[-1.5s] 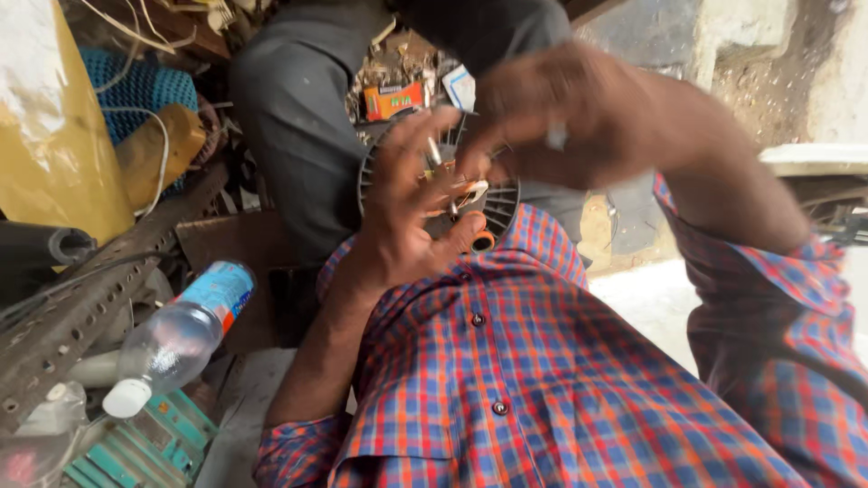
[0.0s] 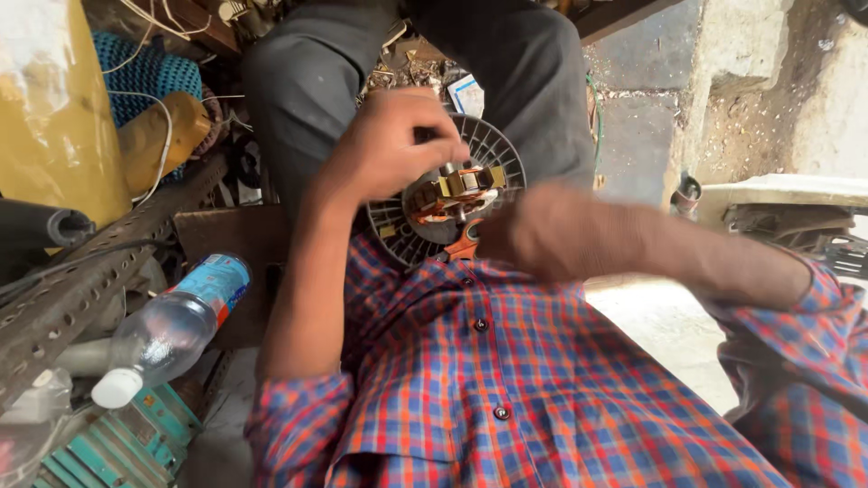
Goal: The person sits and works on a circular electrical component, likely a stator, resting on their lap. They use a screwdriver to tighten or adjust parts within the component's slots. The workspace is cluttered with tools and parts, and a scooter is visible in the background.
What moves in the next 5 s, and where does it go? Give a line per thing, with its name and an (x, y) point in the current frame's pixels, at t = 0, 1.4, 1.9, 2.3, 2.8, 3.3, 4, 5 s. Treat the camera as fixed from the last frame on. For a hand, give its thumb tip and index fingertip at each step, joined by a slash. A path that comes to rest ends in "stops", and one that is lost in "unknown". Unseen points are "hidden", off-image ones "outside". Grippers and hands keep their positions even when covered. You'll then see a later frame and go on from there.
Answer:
left hand: (484, 149)/(479, 139) (471, 152)/(460, 149) (479, 175)/(461, 165) (447, 212)/(444, 209) (460, 210)/(454, 184) (478, 153)/(470, 140) (483, 153)/(478, 144) (445, 168)/(431, 175)
right hand: (514, 228)/(506, 227) (491, 270)/(483, 264) (498, 157)/(494, 163) (470, 147)/(461, 141) (479, 232)/(461, 225) (495, 234)/(500, 229) (516, 248)/(516, 243) (481, 109)/(478, 104)

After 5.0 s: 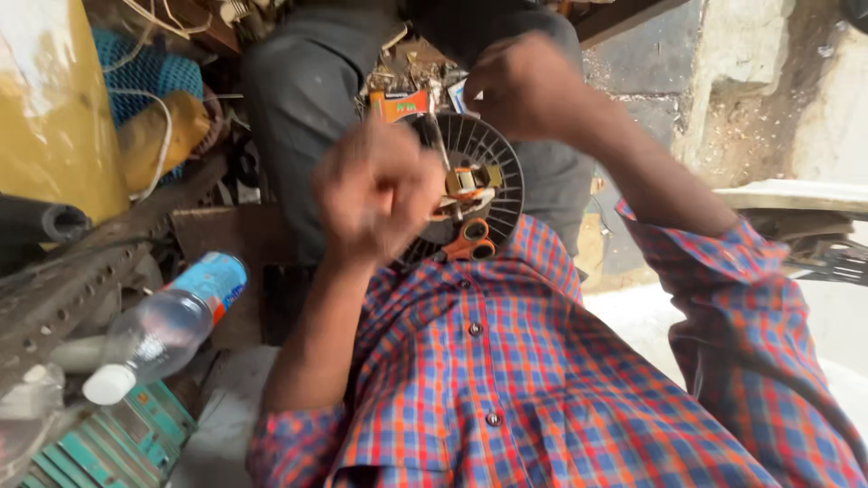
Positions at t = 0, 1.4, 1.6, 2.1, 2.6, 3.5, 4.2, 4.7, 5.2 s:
left hand: (440, 163)/(427, 171) (483, 134)/(458, 138) (473, 153)/(465, 142) (496, 161)/(460, 144) (430, 169)/(422, 176) (472, 151)/(454, 141) (493, 214)/(485, 176) (466, 157)/(455, 157) (454, 150)/(443, 153)
right hand: (478, 108)/(474, 103) (500, 118)/(499, 118) (504, 225)/(499, 224) (504, 138)/(500, 141) (479, 120)/(477, 116) (506, 165)/(513, 164) (517, 148)/(509, 144) (494, 124)/(501, 116) (496, 105)/(503, 98)

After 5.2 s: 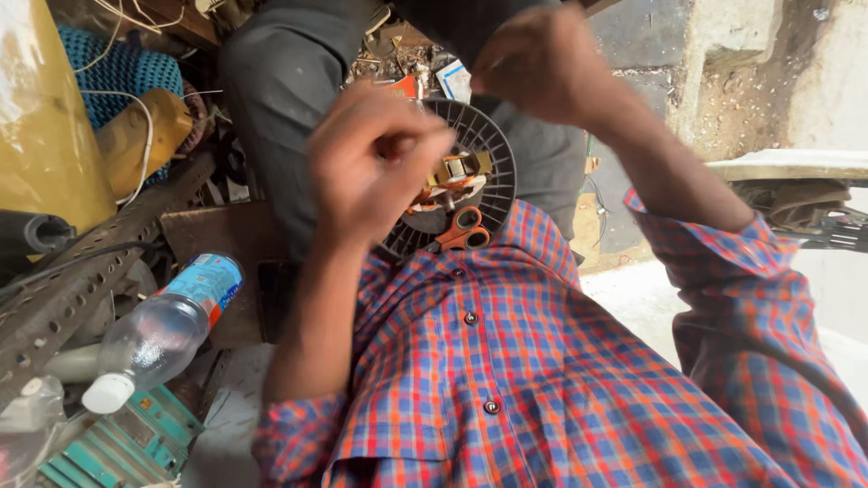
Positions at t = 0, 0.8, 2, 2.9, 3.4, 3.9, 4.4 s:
metal stator with copper windings and shaft: (452, 176) (442, 181) (444, 180) (441, 179) (438, 186) (454, 164) (436, 186)
left hand: (435, 138)/(425, 141) (468, 138)/(453, 123) (424, 131)/(414, 135) (461, 121)/(451, 114) (465, 124)/(452, 121) (424, 176)/(412, 186) (461, 220)/(460, 210)
right hand: (478, 88)/(484, 81) (503, 133)/(494, 130) (467, 88)/(469, 82) (483, 235)/(494, 225) (495, 97)/(492, 98) (448, 104)/(444, 98) (492, 179)/(478, 176)

